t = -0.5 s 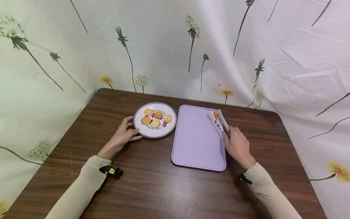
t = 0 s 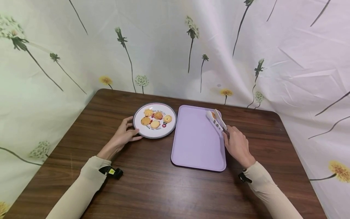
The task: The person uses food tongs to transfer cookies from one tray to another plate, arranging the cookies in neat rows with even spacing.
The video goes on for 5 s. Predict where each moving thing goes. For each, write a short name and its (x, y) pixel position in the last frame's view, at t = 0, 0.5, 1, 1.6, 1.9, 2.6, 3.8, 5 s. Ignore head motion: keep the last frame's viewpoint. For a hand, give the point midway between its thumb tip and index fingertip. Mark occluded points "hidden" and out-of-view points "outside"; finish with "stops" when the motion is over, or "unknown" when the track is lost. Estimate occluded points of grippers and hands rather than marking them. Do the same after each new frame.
white food tongs: (218, 123) (216, 123) (213, 120) (197, 125) (190, 124) (175, 130) (198, 126) (246, 132)
round golden-brown cookie: (214, 115) (212, 115) (208, 114) (190, 118) (182, 118) (166, 126) stops
right hand: (217, 129) (216, 130) (213, 130) (198, 133) (192, 133) (177, 136) (200, 132) (242, 144)

